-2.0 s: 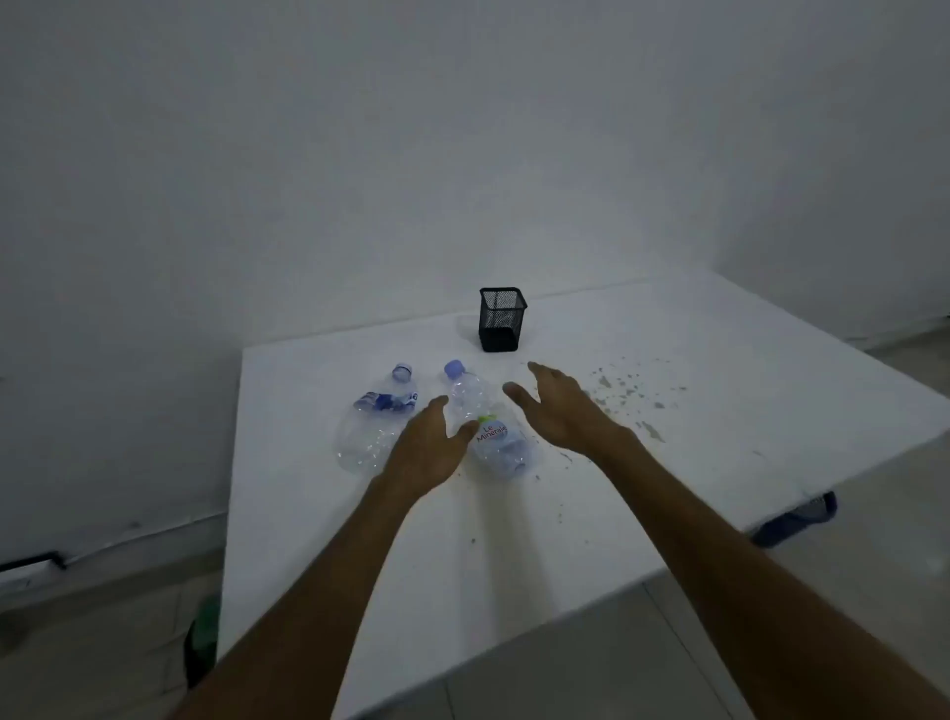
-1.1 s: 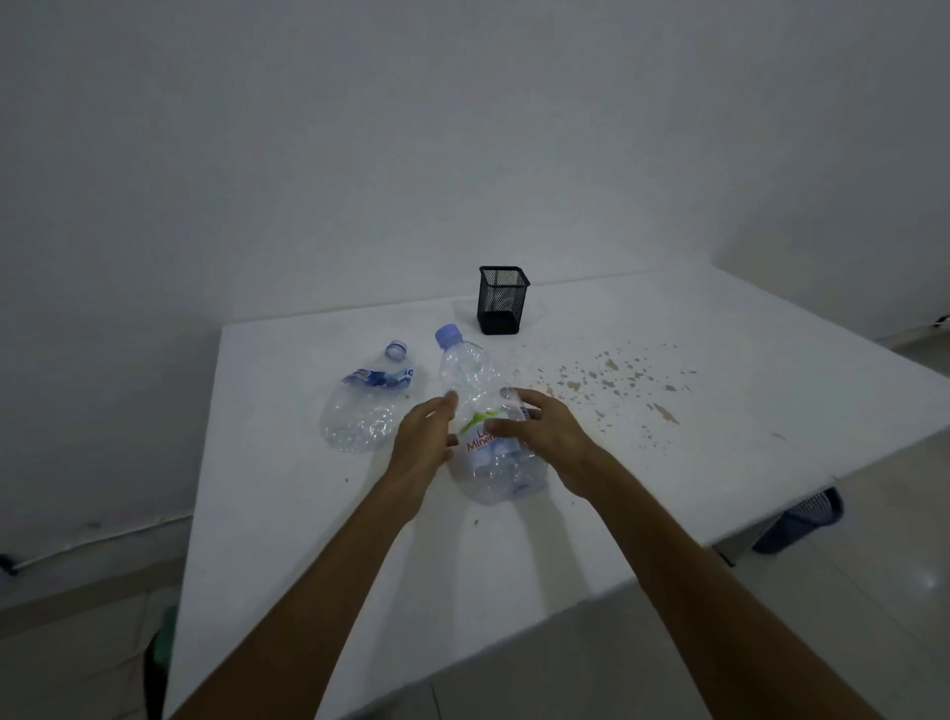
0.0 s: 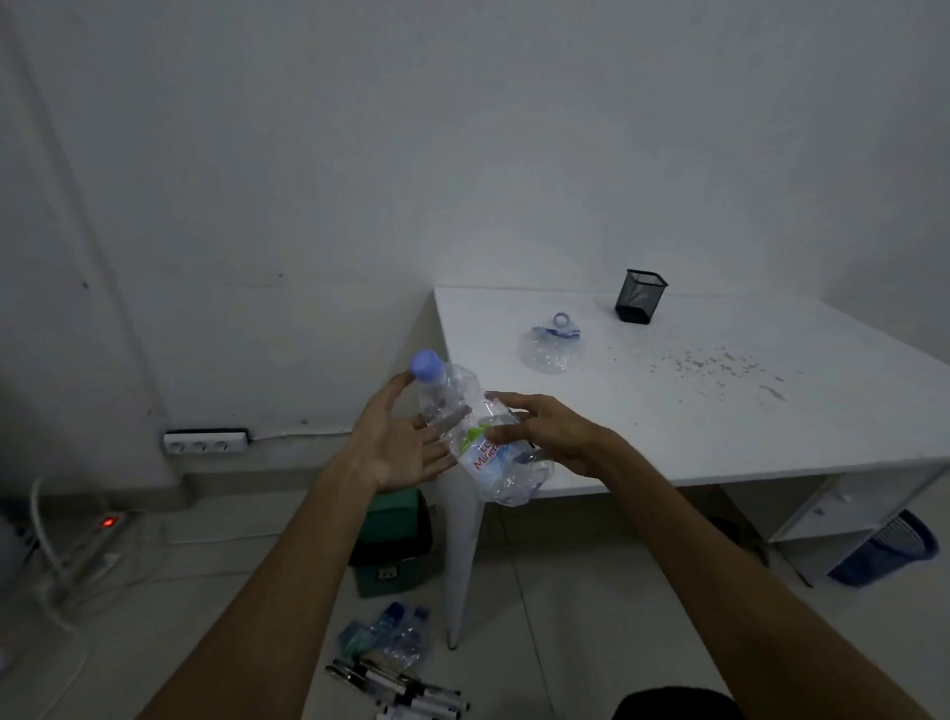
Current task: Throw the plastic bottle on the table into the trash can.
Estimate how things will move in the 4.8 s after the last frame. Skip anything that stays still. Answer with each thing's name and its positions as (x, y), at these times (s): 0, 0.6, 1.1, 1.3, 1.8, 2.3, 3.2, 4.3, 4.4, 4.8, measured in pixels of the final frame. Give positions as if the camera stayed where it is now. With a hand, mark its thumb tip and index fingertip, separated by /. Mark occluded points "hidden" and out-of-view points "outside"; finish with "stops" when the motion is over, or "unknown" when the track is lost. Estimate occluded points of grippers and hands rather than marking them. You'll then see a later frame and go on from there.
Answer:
clear bottle with light blue cap: (478, 434) (350, 500) (349, 514) (373, 507) (384, 521) (379, 522) (375, 520) (376, 529) (376, 529) hidden
left hand: (429, 374)/(462, 409) (325, 478)/(322, 442) (330, 502)/(319, 482) (336, 503)/(325, 497) (350, 540)/(346, 516) (351, 536)/(344, 518) (352, 534)/(345, 518) (352, 533)/(344, 519) (352, 529)/(340, 517) (323, 475)/(305, 470)
right hand: (486, 435)/(479, 406) (328, 458)/(333, 473) (339, 491)/(347, 496) (358, 498)/(380, 489) (376, 532)/(387, 504) (372, 539)/(378, 506) (383, 515)/(377, 509) (404, 543)/(394, 532) (403, 541)/(394, 527) (371, 473)/(374, 453)

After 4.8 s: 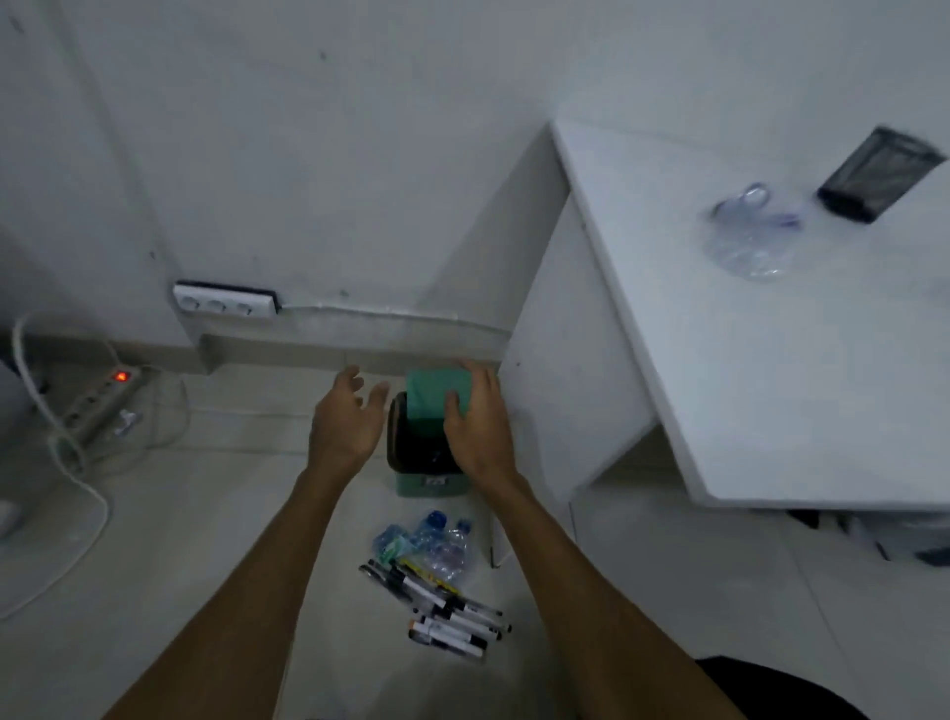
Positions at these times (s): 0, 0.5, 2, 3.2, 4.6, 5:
crushed capless bottle with blue label: (753, 236) (753, 236) (781, 243) (581, 240) (438, 428) (437, 440)
left hand: (384, 380)/(357, 366) (503, 190)/(442, 177) (812, 217)/(803, 200) (587, 242)/(572, 214) (434, 444)/(424, 419) (426, 450)/(426, 424)
right hand: (454, 388)/(458, 359) (624, 203)/(653, 139) (863, 215)/(853, 211) (664, 232)/(617, 262) (463, 408)/(463, 409) (478, 420)/(469, 400)

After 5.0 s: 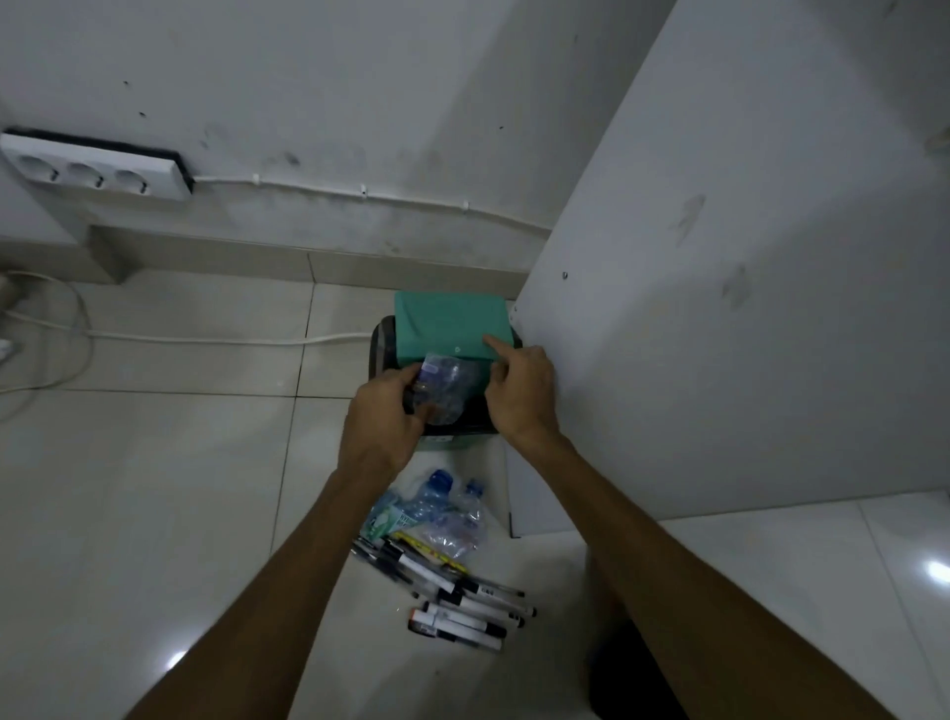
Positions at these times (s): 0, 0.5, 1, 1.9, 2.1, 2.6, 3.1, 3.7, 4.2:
small crumpled clear bottle: (459, 521) (459, 521) (459, 521) (459, 521) (459, 521) (461, 521) (450, 507) (431, 462) (461, 383)
left hand: (427, 410)/(427, 371) (427, 402)/(416, 369) (397, 468)/(390, 440) (417, 547)/(416, 535) (427, 545)/(426, 526) (448, 541)/(445, 522) (424, 518)/(413, 515) (413, 463)/(412, 461) (391, 405)/(362, 378)
right hand: (506, 366)/(492, 333) (507, 370)/(492, 332) (480, 413)/(482, 383) (452, 537)/(473, 515) (449, 537)/(466, 514) (453, 534)/(468, 519) (443, 526)/(452, 508) (442, 471)/(451, 450) (464, 405)/(488, 355)

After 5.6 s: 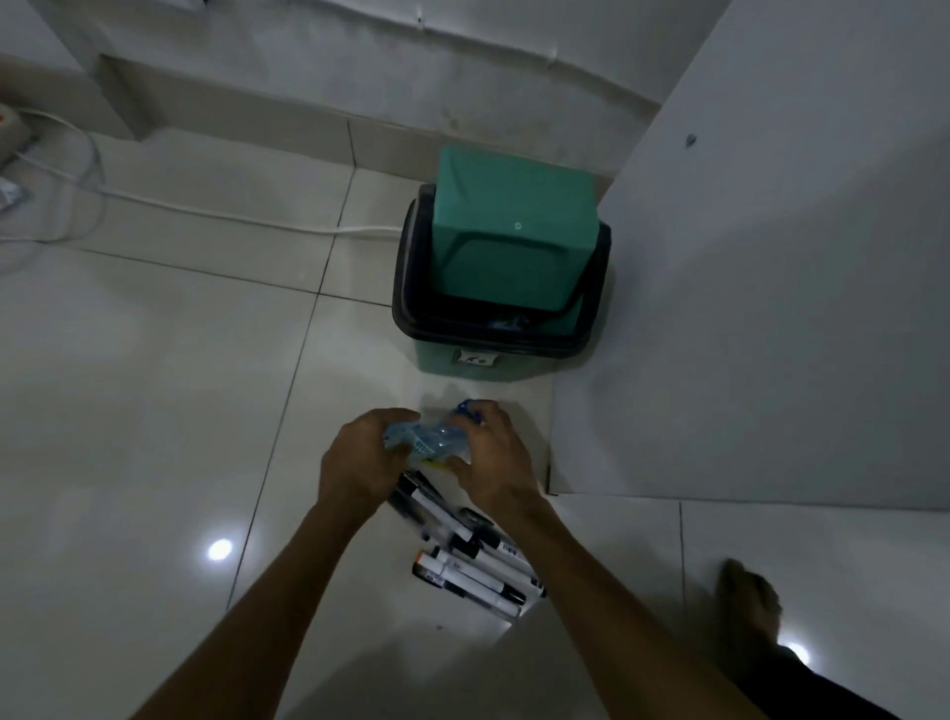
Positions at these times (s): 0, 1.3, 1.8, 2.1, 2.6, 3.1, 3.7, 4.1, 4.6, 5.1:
crushed bottle with green label and blue cap: (429, 438) (455, 352) (504, 304) (523, 307) (501, 288) (495, 302) (484, 306) (484, 306) hidden hidden
green trash can swing lid: (514, 229) (514, 229) (514, 229) (514, 229) (514, 229) (514, 229) (514, 210) (507, 227) (499, 258) (503, 257)
left hand: (405, 442)/(412, 413) (437, 370)/(418, 326) (499, 312)/(482, 263) (527, 311)/(513, 264) (488, 306)/(469, 249) (450, 330)/(471, 279) (428, 344)/(460, 283) (397, 311)/(389, 239) (404, 310)/(404, 245) (393, 342)/(391, 278)
right hand: (452, 460)/(449, 418) (562, 338)/(548, 280) (599, 307)/(585, 211) (590, 304)/(576, 221) (597, 303)/(594, 212) (595, 294)/(588, 211) (541, 262)/(552, 190) (543, 258)/(547, 194) (525, 262)/(539, 200) (539, 295)/(559, 223)

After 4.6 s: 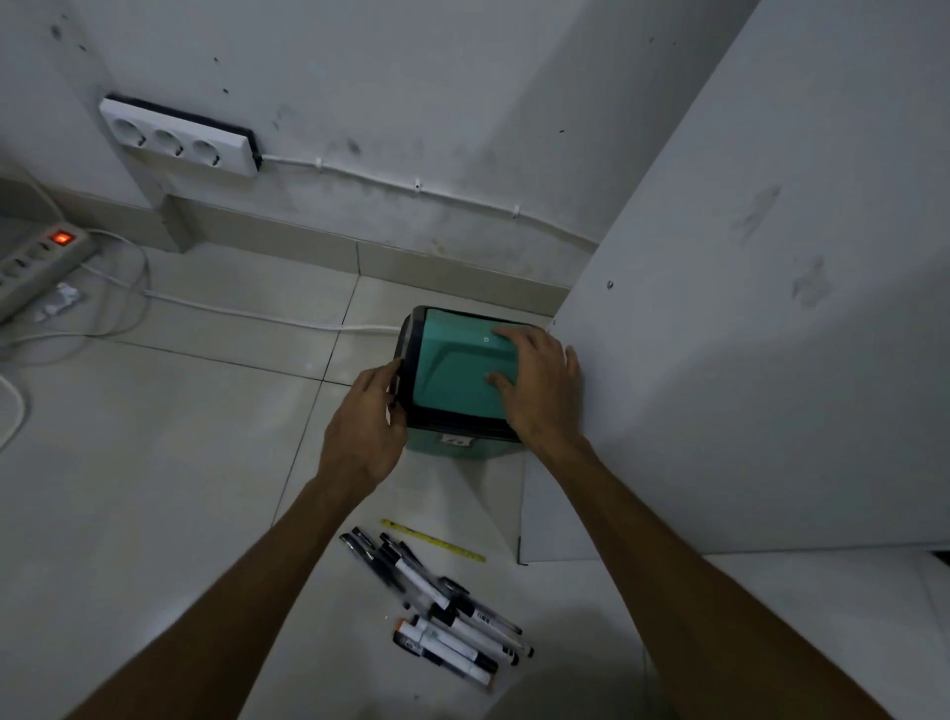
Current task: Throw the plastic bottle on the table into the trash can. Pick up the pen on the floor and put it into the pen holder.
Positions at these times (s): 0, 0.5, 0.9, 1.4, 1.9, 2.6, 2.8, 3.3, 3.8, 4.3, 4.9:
bunch of black and white pens: (395, 569) (395, 569) (395, 569) (395, 569) (385, 560) (386, 554) (387, 553) (366, 539) (197, 528) hidden hidden
left hand: (397, 405)/(400, 356) (388, 430)/(388, 380) (369, 527)/(366, 484) (369, 559)/(362, 566) (377, 545)/(359, 557) (369, 550)/(362, 553) (365, 552)/(363, 553) (356, 518)/(357, 510) (110, 493)/(143, 356) unknown
right hand: (491, 371)/(501, 327) (501, 396)/(514, 345) (481, 504)/(470, 478) (410, 574)/(418, 548) (406, 578)/(414, 555) (413, 562)/(416, 551) (413, 557)/(416, 550) (367, 542)/(375, 524) (199, 557)/(313, 429) unknown

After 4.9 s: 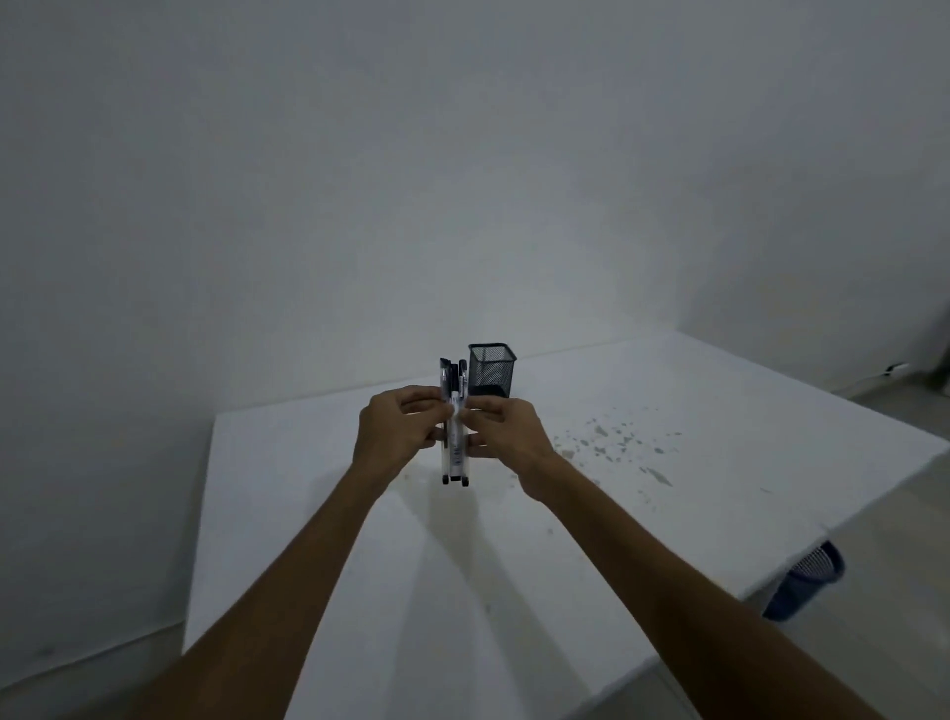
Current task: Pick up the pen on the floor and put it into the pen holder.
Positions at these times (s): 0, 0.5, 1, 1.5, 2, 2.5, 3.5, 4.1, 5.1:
bunch of black and white pens: (454, 420) (490, 315) (492, 330) (490, 357) (492, 362) (492, 362) (492, 362) hidden hidden
left hand: (450, 409)/(445, 397) (486, 306)/(485, 296) (488, 320)/(486, 314) (486, 340)/(479, 327) (467, 357)/(449, 337) (377, 510)/(352, 465) outside outside outside
right hand: (461, 416)/(455, 408) (489, 311)/(493, 308) (490, 324)/(493, 320) (484, 342)/(494, 337) (514, 354)/(522, 341) (426, 501)/(443, 474) outside outside outside

